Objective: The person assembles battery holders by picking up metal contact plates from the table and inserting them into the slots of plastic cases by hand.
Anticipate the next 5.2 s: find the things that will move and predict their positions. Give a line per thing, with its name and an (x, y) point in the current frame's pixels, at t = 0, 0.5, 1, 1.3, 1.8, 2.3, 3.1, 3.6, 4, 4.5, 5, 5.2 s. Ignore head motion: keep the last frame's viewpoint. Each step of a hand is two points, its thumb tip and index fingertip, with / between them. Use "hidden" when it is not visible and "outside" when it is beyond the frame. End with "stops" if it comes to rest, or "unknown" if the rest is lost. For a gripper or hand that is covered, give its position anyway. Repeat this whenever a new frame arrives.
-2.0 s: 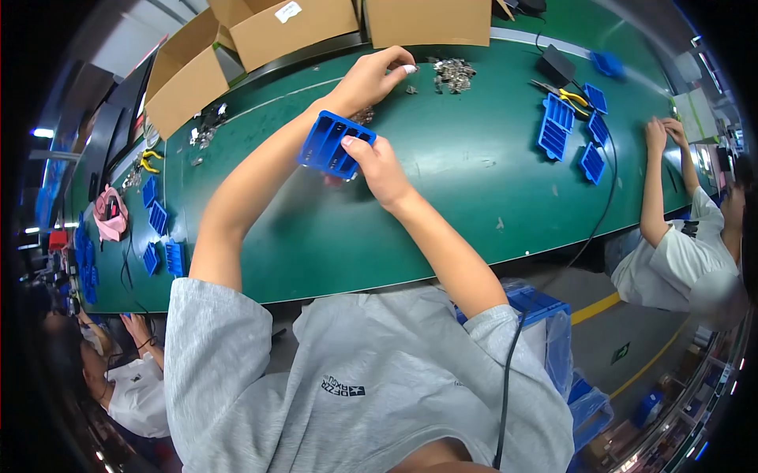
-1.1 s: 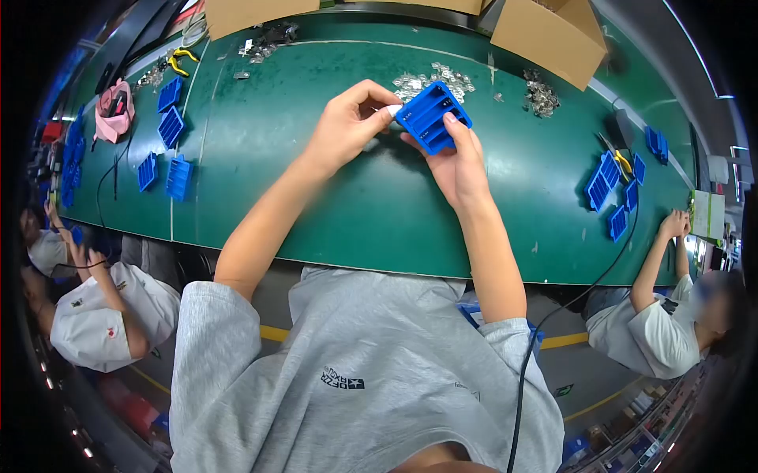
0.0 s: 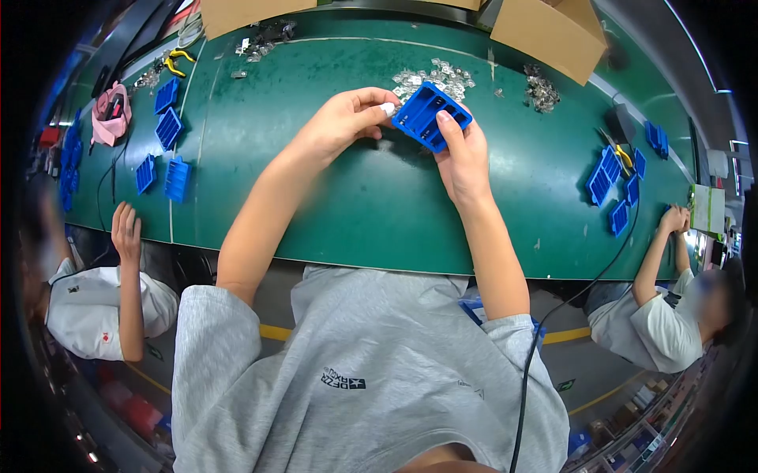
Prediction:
blue plastic battery case: (431, 117) (402, 131) (400, 133) (400, 136) (407, 139) (406, 141) (193, 128) (185, 134) stops
blue plastic battery case: (599, 184) (599, 184) (599, 184) (599, 184) (599, 184) (599, 184) (599, 184) (599, 184) (599, 184) (600, 184) (552, 159) (538, 146)
small metal contact plate: hidden hidden hidden hidden hidden hidden (499, 86) (423, 116) (418, 117) (418, 121) stops
left hand: (390, 109)/(399, 108) (391, 105)/(398, 97) (395, 112)/(400, 104) (397, 117)/(402, 107) (406, 119)/(411, 109) (406, 122)/(413, 111) (191, 124)/(185, 113) (418, 123)/(418, 112) (411, 123)/(412, 119) stops
right hand: (441, 113)/(435, 100) (417, 123)/(398, 116) (412, 125)/(392, 117) (407, 128)/(390, 119) (425, 118)/(407, 118) (424, 119)/(407, 120) (503, 92)/(501, 84) (426, 119)/(429, 110) (424, 122)/(429, 109) (603, 188)/(624, 201) (563, 168)/(572, 165) (554, 150)/(557, 145)

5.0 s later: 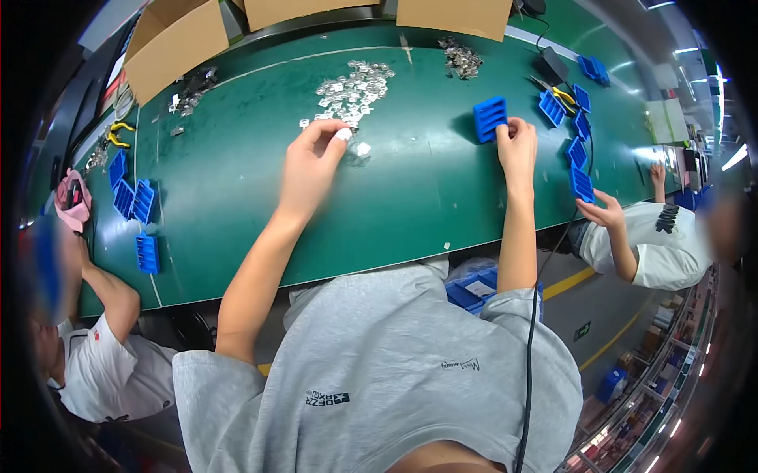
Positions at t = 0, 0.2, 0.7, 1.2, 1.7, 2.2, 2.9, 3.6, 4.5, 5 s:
blue plastic battery case: (490, 119) (471, 112) (369, 141) (360, 147) (357, 150) (357, 154) (365, 160) (358, 155) (380, 141) (380, 144)
small metal contact plate: (352, 129) (348, 127) (327, 117) (352, 127) hidden hidden hidden hidden hidden hidden
left hand: (344, 136)/(347, 130) (341, 134)/(344, 127) (321, 123)/(321, 114) (345, 134)/(346, 125) (344, 135)/(345, 127) (357, 140)/(354, 125) (357, 145)/(365, 127) (347, 140)/(347, 129) (342, 134)/(345, 129) (335, 134)/(340, 130)
right hand: (503, 124)/(512, 119) (486, 110)/(489, 105) (374, 125)/(364, 120) (364, 135)/(352, 133) (358, 141)/(348, 133) (366, 136)/(351, 132) (373, 135)/(358, 131) (361, 140)/(349, 133) (393, 121)/(376, 119) (393, 127)/(380, 114)

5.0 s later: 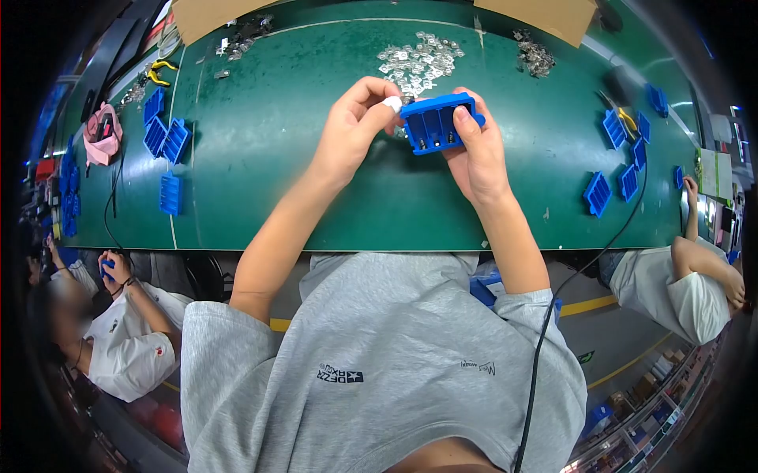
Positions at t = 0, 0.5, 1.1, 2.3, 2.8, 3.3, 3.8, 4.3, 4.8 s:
blue plastic battery case: (439, 123) (435, 128) (408, 127) (424, 138) (465, 114) (466, 109) (427, 113) (430, 112) (425, 106)
small metal contact plate: hidden hidden hidden hidden (408, 55) (410, 79) (404, 88) (409, 84) hidden
left hand: (394, 103)/(400, 99) (394, 107)/(397, 105) (403, 103)/(406, 93) (420, 119)/(429, 105) (399, 54)/(402, 42) (405, 83)/(407, 72) (396, 91)/(398, 82) (399, 91)/(404, 83) (398, 84)/(422, 90)
right hand: (459, 108)/(446, 91) (451, 113)/(443, 95) (423, 115)/(400, 105) (435, 111)/(418, 110) (483, 97)/(454, 94) (474, 98)/(444, 90) (442, 108)/(423, 103) (442, 110)/(424, 100) (429, 123)/(431, 94)

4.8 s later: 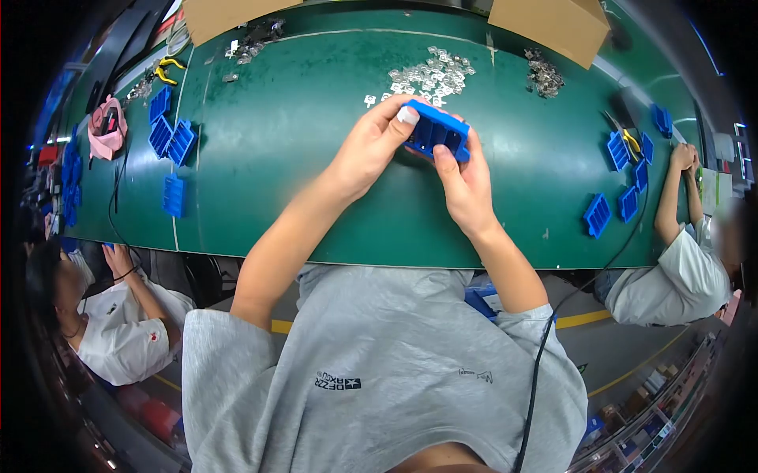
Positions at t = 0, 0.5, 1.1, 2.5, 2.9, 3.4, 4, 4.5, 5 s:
blue plastic battery case: (436, 131) (421, 133) (421, 135) (402, 147) (290, 105) (168, 211) stops
blue plastic battery case: (597, 215) (597, 215) (597, 215) (597, 215) (597, 215) (592, 203) (585, 210) (471, 96) (459, 101)
left hand: (411, 106)/(433, 112) (390, 103)/(402, 92) (234, 81)/(236, 72) (391, 145)/(397, 123) (276, 97)/(275, 79) (225, 108)/(222, 93) (390, 95)/(391, 74) (391, 82)/(393, 72) (404, 81)/(407, 69)
right hand: (438, 147)/(442, 116) (429, 148)/(432, 120) (428, 138)/(418, 121) (404, 169)/(409, 133) (478, 147)/(481, 122) (586, 189)/(605, 199) (581, 197)/(607, 206) (482, 81)/(462, 81) (474, 88)/(455, 84)

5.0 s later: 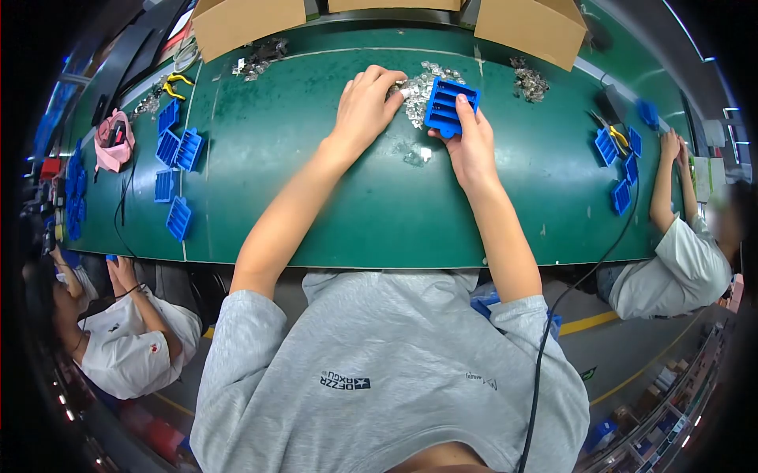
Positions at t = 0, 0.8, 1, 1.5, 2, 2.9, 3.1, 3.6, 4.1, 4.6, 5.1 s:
blue plastic battery case: (451, 108) (430, 115) (417, 123) (416, 135) (422, 137) (417, 132) (416, 132) (418, 132) (413, 132) (420, 126) (415, 140)
small metal contact plate: (404, 86) (399, 92) (390, 96) (402, 106) (403, 110) (398, 108) (399, 109) (399, 106) hidden hidden hidden
left hand: (401, 94)/(403, 83) (389, 98)/(391, 89) (383, 102)/(385, 94) (396, 111)/(399, 104) (400, 113)/(400, 108) (389, 109)/(392, 103) (391, 110)/(392, 103) (389, 118)/(393, 101) (396, 106)/(407, 112) (396, 112)/(409, 105) (399, 127)/(403, 115)
right hand: (464, 95)/(447, 94) (445, 103)/(426, 106) (426, 112)/(412, 112) (417, 119)/(427, 107) (429, 115)/(430, 108) (424, 120)/(411, 121) (423, 120)/(410, 121) (424, 120)/(410, 122) (413, 126)/(413, 117) (414, 134)/(424, 116) (401, 153)/(419, 124)

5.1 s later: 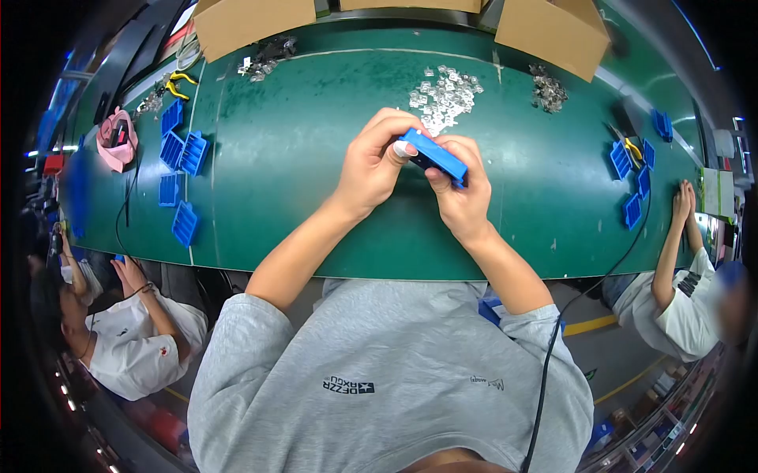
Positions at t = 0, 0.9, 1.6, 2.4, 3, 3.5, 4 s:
blue plastic battery case: (434, 158) (441, 139) (426, 153) (415, 157) (417, 169) (447, 191) (469, 205)
small metal contact plate: hidden (283, 54) (397, 118) (406, 133) hidden hidden hidden
left hand: (420, 149)/(423, 132) (285, 56)/(275, 59) (388, 132)/(393, 122) (399, 142)/(400, 128) (408, 156)/(409, 148) (501, 83)/(506, 76) (536, 72)/(536, 66)
right hand: (419, 172)/(439, 142) (450, 135)/(444, 123) (436, 136)/(419, 140) (422, 143)/(411, 142) (413, 153)/(415, 150) (456, 169)/(428, 168) (483, 182)/(444, 184)

